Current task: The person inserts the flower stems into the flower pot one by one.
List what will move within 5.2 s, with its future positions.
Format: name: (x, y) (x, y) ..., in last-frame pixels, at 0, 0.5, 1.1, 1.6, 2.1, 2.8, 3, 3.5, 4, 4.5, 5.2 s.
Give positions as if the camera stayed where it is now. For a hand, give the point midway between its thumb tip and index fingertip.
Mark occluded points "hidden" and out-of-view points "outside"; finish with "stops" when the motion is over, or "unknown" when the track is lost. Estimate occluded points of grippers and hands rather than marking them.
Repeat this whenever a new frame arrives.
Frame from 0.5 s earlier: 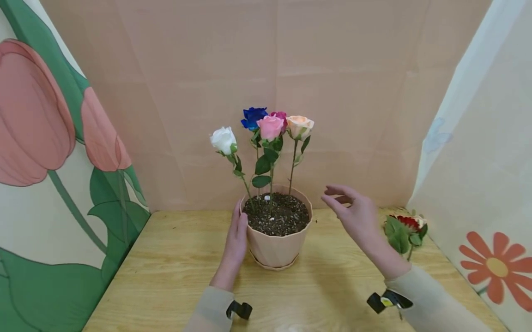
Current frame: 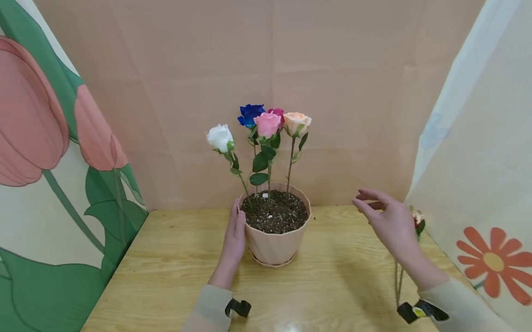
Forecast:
red sunflower stem: (396, 237) (396, 237) (396, 237) (396, 237) (396, 237) (396, 237) (394, 239) (393, 238) (386, 235) (373, 227) (373, 205)
right hand: (366, 196) (397, 207) (414, 223) (413, 239) (410, 249) (406, 258) (406, 258) (406, 258) (407, 256) (400, 249) (389, 231)

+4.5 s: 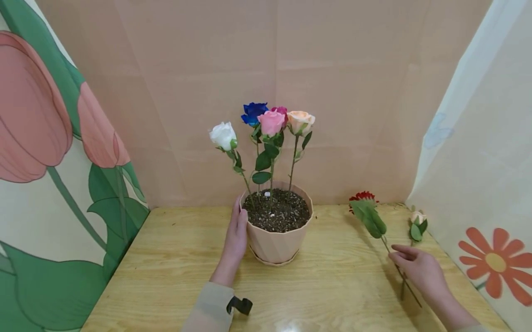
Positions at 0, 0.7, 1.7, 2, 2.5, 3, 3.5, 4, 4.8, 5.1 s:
red sunflower stem: (377, 227) (377, 205) (371, 173) (367, 158) (351, 141) (317, 142) (302, 152) (295, 158) (288, 165) (288, 167)
right hand: (401, 249) (391, 231) (374, 204) (363, 192) (341, 173) (314, 171) (302, 178) (296, 183) (292, 192) (291, 194)

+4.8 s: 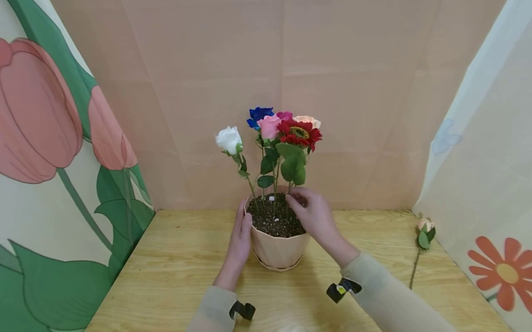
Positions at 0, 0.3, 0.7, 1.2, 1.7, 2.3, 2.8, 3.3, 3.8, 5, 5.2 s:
right hand: (296, 196) (296, 198) (296, 200) (297, 200) (300, 199) (326, 196) (358, 199) (392, 206) (419, 213) (438, 239) (437, 243)

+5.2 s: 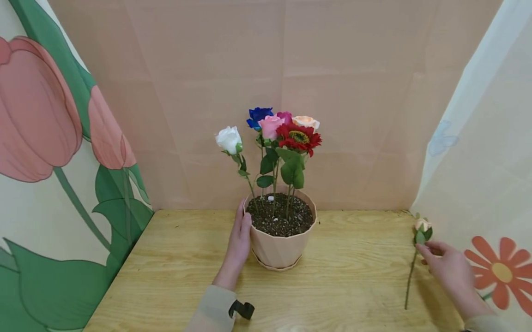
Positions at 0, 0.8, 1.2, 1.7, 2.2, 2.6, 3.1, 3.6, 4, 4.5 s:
peach rose stem: (416, 253) (416, 253) (416, 253) (416, 250) (419, 252) (421, 253) (420, 252) (422, 253) (421, 249) (413, 230)
right hand: (433, 242) (427, 254) (425, 254) (424, 257) (426, 264) (428, 268) (429, 262) (431, 263) (430, 259) (420, 233)

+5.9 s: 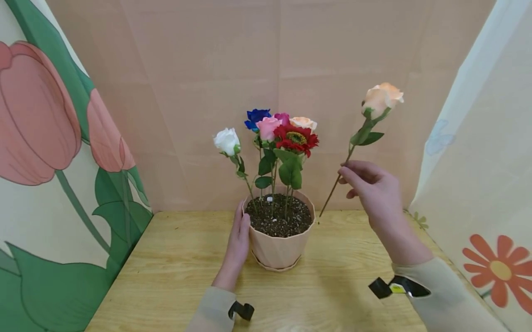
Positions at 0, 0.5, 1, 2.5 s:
peach rose stem: (351, 151) (322, 159) (314, 165) (303, 173)
right hand: (349, 168) (325, 171) (317, 179) (308, 185)

